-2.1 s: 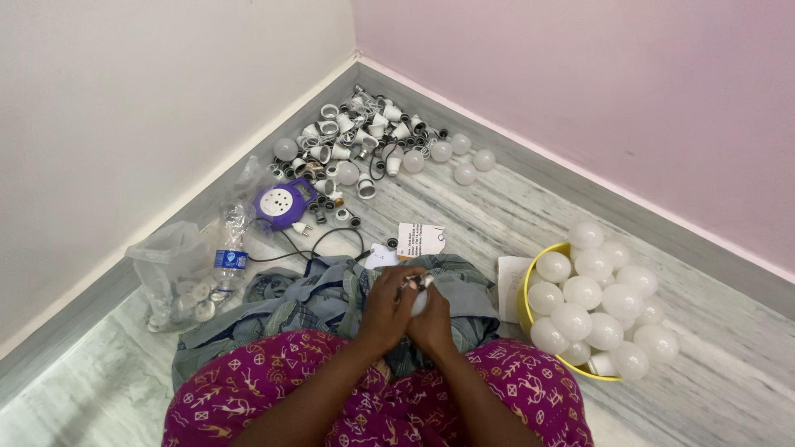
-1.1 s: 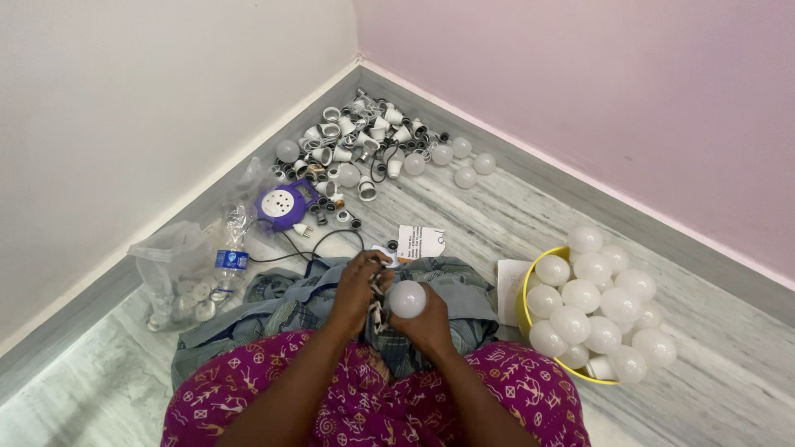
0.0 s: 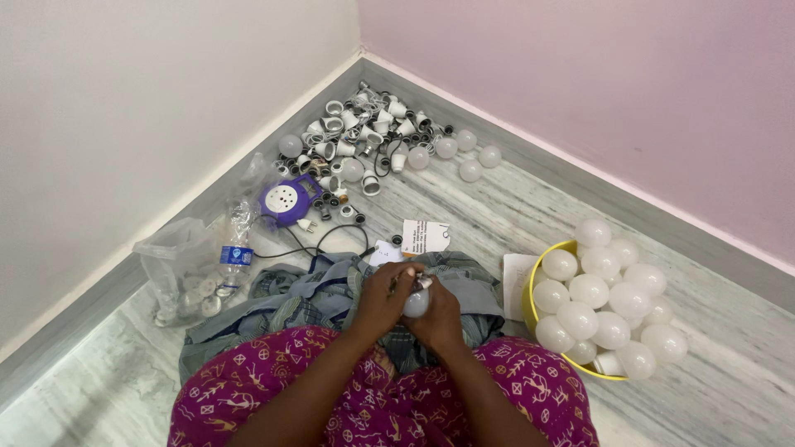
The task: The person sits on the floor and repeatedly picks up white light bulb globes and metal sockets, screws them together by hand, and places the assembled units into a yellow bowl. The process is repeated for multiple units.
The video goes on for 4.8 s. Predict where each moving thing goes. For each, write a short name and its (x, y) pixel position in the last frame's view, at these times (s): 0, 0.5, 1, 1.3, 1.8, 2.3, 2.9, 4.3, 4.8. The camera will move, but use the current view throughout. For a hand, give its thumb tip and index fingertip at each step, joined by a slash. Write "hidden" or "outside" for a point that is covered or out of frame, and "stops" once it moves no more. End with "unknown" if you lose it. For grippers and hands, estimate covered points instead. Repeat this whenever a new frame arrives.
white light bulb: (415, 300) (422, 287) (416, 302) (396, 306) (413, 301) (413, 296) (415, 297) hidden (415, 293)
black and white patterned rag: (420, 282) (381, 271) (384, 283) (386, 289) (416, 294) (406, 277) (405, 282) hidden (406, 283)
left hand: (410, 272)/(419, 267) (405, 266)/(403, 261) (432, 296)/(432, 284) (388, 263)/(402, 270) (425, 293)/(426, 268) (401, 272)/(411, 267) (398, 265)/(413, 259) (434, 294)/(436, 279) (399, 270)/(410, 269)
right hand: (397, 311)/(414, 283) (402, 299)/(419, 276) (406, 295)/(405, 286) (381, 319)/(393, 289) (395, 306)/(397, 295) (393, 306)/(408, 286) (394, 310)/(412, 284) (407, 297)/(406, 293) (397, 307)/(410, 286)

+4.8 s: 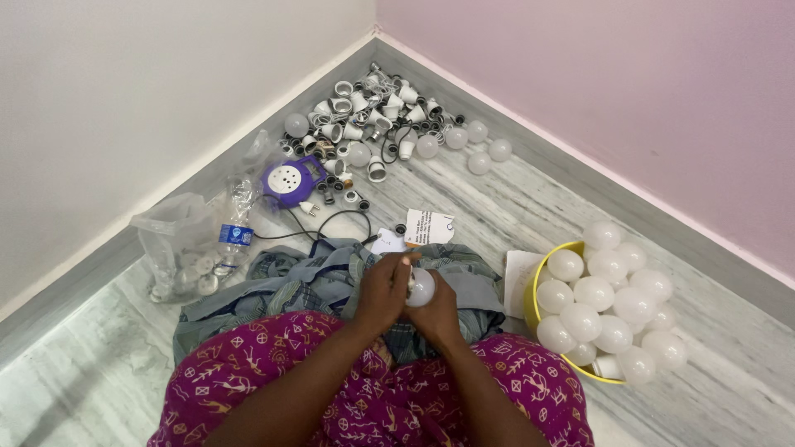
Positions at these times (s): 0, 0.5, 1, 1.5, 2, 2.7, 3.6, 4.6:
black and white patterned rag: (410, 276) (403, 275) (431, 298) (397, 277) (410, 288) (427, 298) (424, 286) (404, 284)
left hand: (405, 263)/(415, 262) (424, 269)/(425, 263) (444, 296)/(443, 272) (399, 257)/(410, 259) (429, 279)/(430, 273) (446, 296)/(443, 281) (432, 284)/(434, 269) (418, 270)/(427, 264)
right hand: (400, 300)/(414, 280) (392, 306)/(408, 280) (408, 291)/(407, 280) (388, 310)/(403, 282) (390, 300)/(395, 290) (402, 294)/(408, 275) (412, 285)/(411, 276) (402, 294)/(412, 277)

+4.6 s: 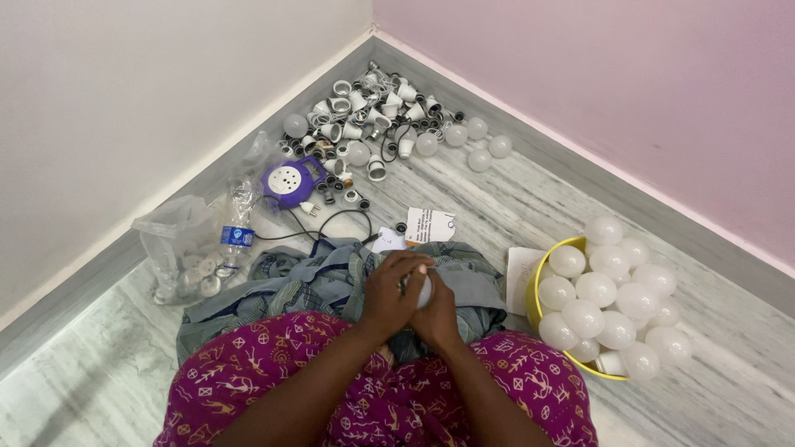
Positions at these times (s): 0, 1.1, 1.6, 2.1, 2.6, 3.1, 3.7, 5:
white light bulb: (420, 289) (413, 288) (414, 289) (415, 290) (410, 296) (407, 296) (403, 296) (527, 260)
black and white patterned rag: (405, 283) (401, 264) (415, 290) (406, 271) (410, 275) (405, 271) stops
left hand: (420, 269)/(428, 264) (397, 254)/(408, 255) (427, 282)/(431, 274) (401, 259)/(411, 258) (408, 260)/(420, 260) (428, 282)/(429, 269) (395, 251)/(410, 256) (405, 258)/(408, 254)
right hand: (403, 294)/(413, 277) (393, 300)/(413, 269) (398, 300)/(405, 292) (394, 305)/(410, 280) (394, 309)/(409, 281) (399, 300)/(406, 286) (388, 316)/(401, 283) (498, 266)/(547, 238)

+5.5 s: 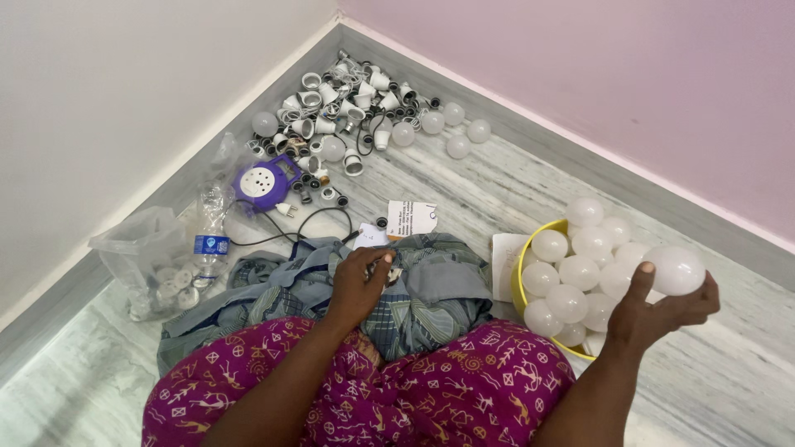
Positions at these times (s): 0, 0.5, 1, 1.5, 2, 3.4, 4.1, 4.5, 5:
white light bulb: (673, 271) (648, 266) (637, 294) (614, 287) (606, 288) (578, 308) stops
white light bulb: (332, 149) (332, 149) (332, 149) (332, 149) (332, 149) (332, 149) (332, 149) (277, 173) (305, 195)
black and white patterned rag: (389, 273) (390, 275) (391, 279) (390, 281) (392, 281) (366, 260) (346, 189) (303, 201) (308, 219)
left hand: (387, 260)/(390, 253) (391, 262)/(393, 256) (393, 264)/(395, 260) (392, 266)/(395, 261) (394, 266)/(396, 261) (372, 240)/(378, 237) (349, 191)/(350, 183) (298, 177)/(300, 172) (311, 199)/(315, 199)
right hand: (640, 270)/(694, 276) (616, 267)/(680, 262) (617, 312)/(672, 282) (593, 313)/(630, 274) (592, 317)/(620, 276) (455, 307)/(461, 266) (390, 339)/(403, 282) (375, 365)/(379, 309) (360, 335)/(366, 282)

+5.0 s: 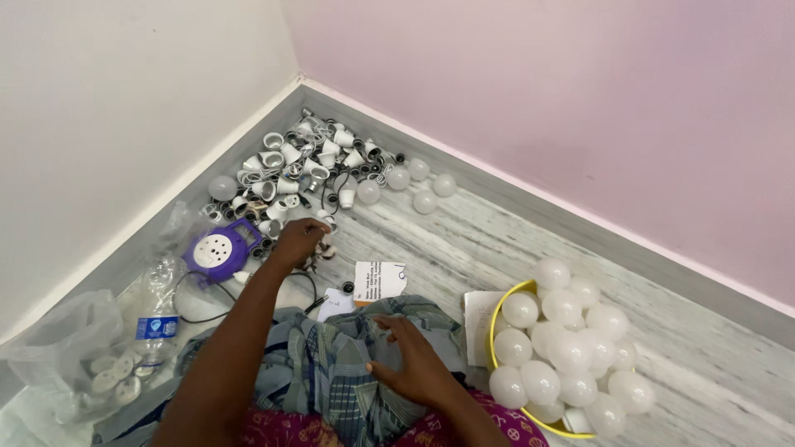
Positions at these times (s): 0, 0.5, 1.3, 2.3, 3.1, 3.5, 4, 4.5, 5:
white light bulb: (323, 228) (384, 333) (393, 355) hidden hidden (407, 347) (401, 347) (395, 346) (406, 338)
black and white patterned rag: (318, 251) (334, 334) (392, 326) hidden (420, 348) (409, 320) (404, 316) (399, 313) (425, 323)
left hand: (322, 231)/(326, 231) (360, 304)/(363, 311) (396, 318)/(394, 309) (423, 339)/(426, 321) (432, 349)/(434, 330) (412, 314)/(418, 303) (434, 343)/(436, 326) (403, 303)/(415, 299) (426, 325)/(431, 306)
right hand: (369, 370)/(376, 316) (369, 340)/(373, 291) (365, 366)/(382, 330) (388, 330)/(389, 317) (396, 335)/(395, 319) (380, 342)/(393, 322) (405, 327)/(400, 318) (381, 344)/(401, 307) (404, 319)/(399, 309)

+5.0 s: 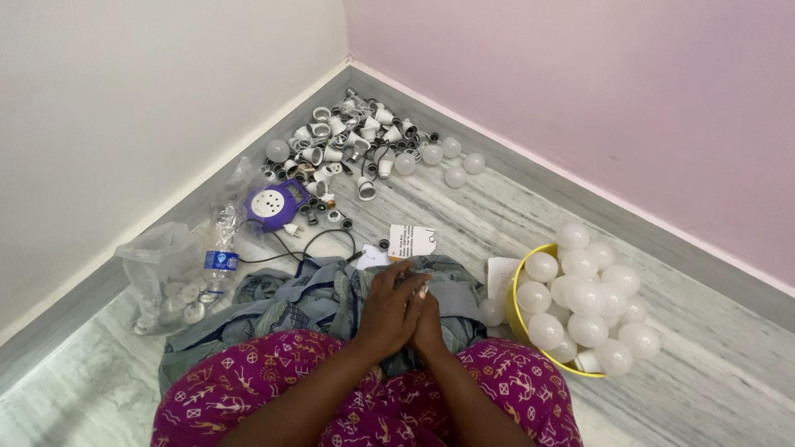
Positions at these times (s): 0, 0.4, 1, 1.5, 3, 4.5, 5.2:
black and white patterned rag: (421, 292) (405, 276) (405, 285) (417, 297) (413, 289) (396, 279) (396, 281)
left hand: (422, 294)/(427, 276) (399, 270)/(411, 263) (414, 281)/(419, 276) (420, 300)/(423, 287) (403, 282)/(411, 274) (395, 272)/(407, 268) (391, 275)/(404, 274)
right hand: (402, 293)/(398, 284) (386, 306)/(403, 277) (385, 311)/(401, 284) (394, 301)/(392, 292) (389, 310)/(396, 299) (381, 320)/(397, 290) (381, 324)/(395, 292)

